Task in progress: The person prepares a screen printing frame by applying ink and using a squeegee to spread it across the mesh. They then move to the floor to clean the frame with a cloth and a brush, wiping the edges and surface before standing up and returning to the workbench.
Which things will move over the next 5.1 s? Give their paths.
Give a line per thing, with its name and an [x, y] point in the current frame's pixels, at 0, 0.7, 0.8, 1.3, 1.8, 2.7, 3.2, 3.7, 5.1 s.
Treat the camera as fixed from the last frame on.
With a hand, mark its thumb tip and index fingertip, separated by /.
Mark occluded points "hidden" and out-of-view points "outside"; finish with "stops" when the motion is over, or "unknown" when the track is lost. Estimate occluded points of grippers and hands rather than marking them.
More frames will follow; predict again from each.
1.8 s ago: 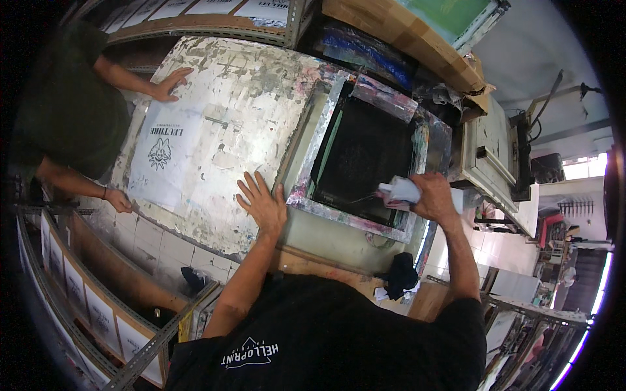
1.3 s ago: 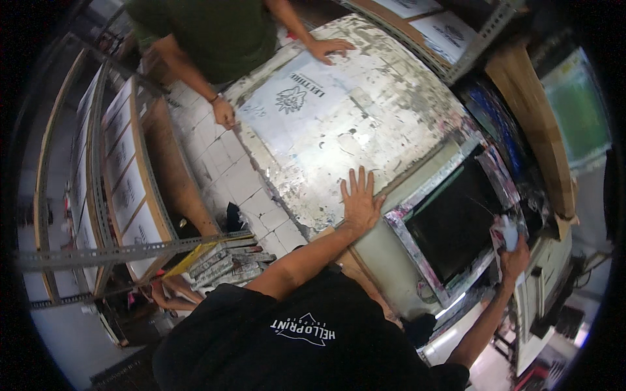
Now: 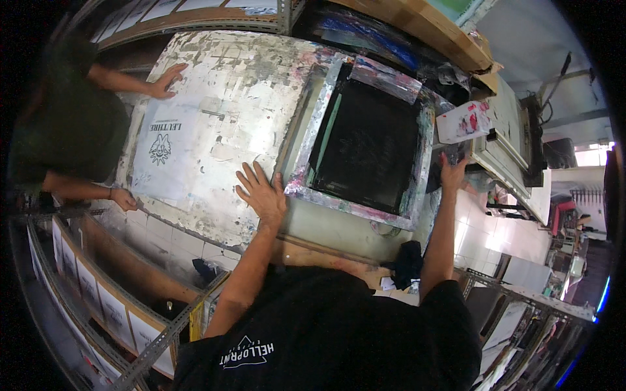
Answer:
small black ink-soaked rag: [451, 154] [436, 181] [434, 175] [438, 180] [442, 184] [350, 97] [351, 136] [340, 170] [406, 117]
right hand: [442, 154]/[465, 153] [435, 192]/[446, 180] [431, 185]/[442, 172] [426, 146]/[439, 131] [440, 182]/[442, 177] [350, 101]/[350, 95] [349, 144]/[345, 137] [340, 172]/[335, 164] [403, 118]/[405, 112]

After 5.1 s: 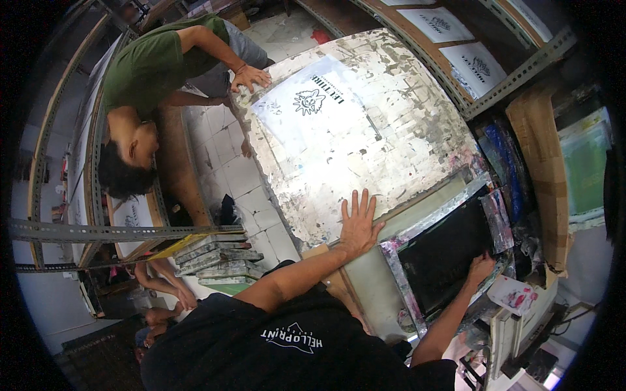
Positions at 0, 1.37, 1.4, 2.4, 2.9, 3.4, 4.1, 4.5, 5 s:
small black ink-soaked rag: [483, 256] [455, 249] [463, 255] [468, 274] [454, 285] [437, 233] [422, 242] [479, 271] [440, 304]
left hand: [383, 222]/[373, 198] [383, 222]/[372, 197] [383, 222]/[372, 197] [370, 271]/[369, 245] [368, 268]/[364, 242] stops
right hand: [481, 255]/[485, 251] [452, 253]/[456, 244] [459, 256]/[463, 248] [464, 270]/[471, 263] [449, 283]/[452, 277] [432, 234]/[431, 227] [414, 246]/[414, 238] [476, 269]/[478, 264] [437, 302]/[439, 302]

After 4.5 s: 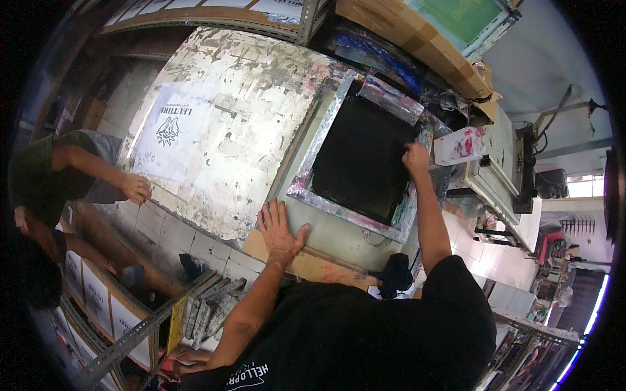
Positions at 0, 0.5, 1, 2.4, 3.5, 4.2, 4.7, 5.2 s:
ink-stained white plastic bottle: [461, 146] [461, 146] [461, 146] [440, 188] [463, 152] [463, 145] stops
small black ink-soaked rag: [410, 151] [395, 202] [400, 173] [361, 194] [361, 194] [361, 194] [354, 102] [385, 122]
right hand: [408, 152]/[406, 147] [394, 203]/[395, 202] [398, 176]/[399, 173] [433, 192]/[428, 170] [456, 152]/[474, 149] [361, 203]/[361, 188] [348, 110]/[347, 107] [380, 125]/[379, 121]

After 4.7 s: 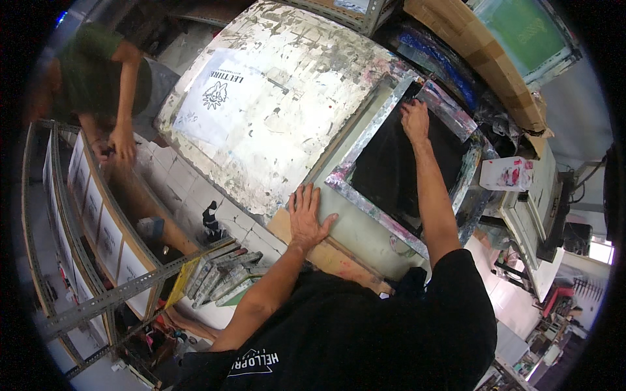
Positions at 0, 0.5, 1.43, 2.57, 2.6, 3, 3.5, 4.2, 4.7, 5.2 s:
small black ink-soaked rag: [409, 104] [436, 131] [428, 184] [449, 161] [450, 161] [448, 157] [451, 155] [454, 155] [457, 146] [444, 152]
right hand: [401, 111]/[400, 107] [430, 133]/[430, 128] [422, 183]/[425, 176] [450, 166]/[448, 155] [450, 169]/[448, 158] [448, 162]/[450, 153] [447, 161]/[448, 153] [451, 159]/[453, 149] [452, 148]/[457, 145] [436, 155]/[443, 149]

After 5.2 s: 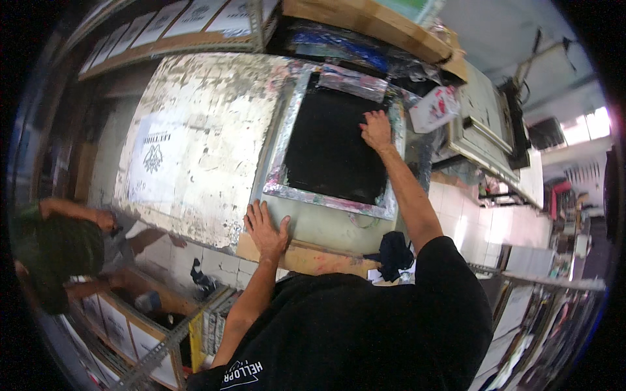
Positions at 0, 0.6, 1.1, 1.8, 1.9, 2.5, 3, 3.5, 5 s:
paint-stained squeegee: [352, 83] [352, 83] [352, 83] [352, 83] [352, 83] [352, 83] [352, 83] [349, 81] [341, 154]
navy blue cloth: [393, 255] [393, 255] [388, 252] [396, 229] [394, 231] [387, 238] stops
small black ink-soaked rag: [369, 120] [424, 175] [416, 171] [416, 171] [416, 171] [416, 171] [416, 171] hidden hidden
left hand: [287, 218]/[264, 203] [268, 197]/[255, 196] [247, 181]/[243, 195] [249, 186]/[244, 197] [249, 186]/[244, 197] [250, 186]/[245, 198] [252, 188]/[246, 198] stops
right hand: [363, 126]/[367, 118] [421, 180]/[430, 169] [389, 244]/[398, 240] [396, 230]/[413, 223] [392, 233]/[405, 228] [397, 233]/[400, 230] [405, 210]/[419, 204] [354, 91]/[355, 64] [358, 171]/[352, 137]

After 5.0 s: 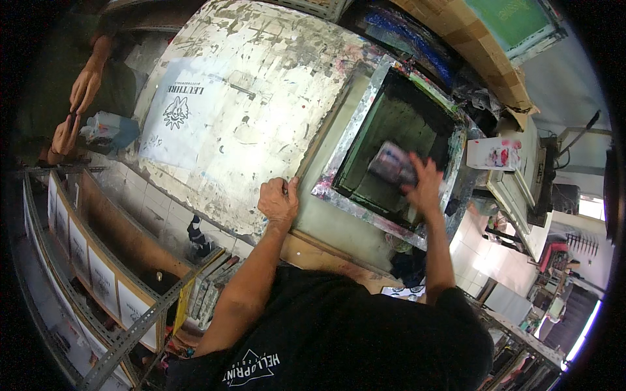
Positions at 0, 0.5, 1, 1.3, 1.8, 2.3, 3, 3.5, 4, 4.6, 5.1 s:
screen printing frame with black ink: [394, 152] [394, 152] [394, 152] [394, 152] [395, 152] [414, 153] [423, 151] [423, 152] [410, 158] [398, 154] [421, 166]
paint-stained squeegee: [395, 166] [411, 125] [409, 112] [421, 87] [431, 92] stops
navy blue cloth: [410, 266] [410, 266] [410, 266] [410, 266] [410, 266] [421, 251] hidden hidden [472, 256] [407, 270] [407, 270]
left hand: [295, 179]/[285, 188] [295, 179]/[286, 189] [295, 180]/[285, 188] [294, 180]/[284, 187] [312, 192]/[299, 169] [342, 186]/[323, 149] [355, 186]/[331, 144] [352, 186]/[327, 144] [336, 191]/[317, 154] [310, 185]/[306, 167] [420, 128]/[425, 103]
right hand: [405, 188]/[413, 153] [415, 147]/[426, 112] [413, 133]/[420, 101] [420, 100]/[429, 71] [447, 223]/[474, 213] [417, 257]/[429, 249] [437, 191]/[432, 172] [422, 167]/[420, 153] [465, 256]/[471, 247] [433, 255]/[442, 253] [438, 209]/[451, 202]

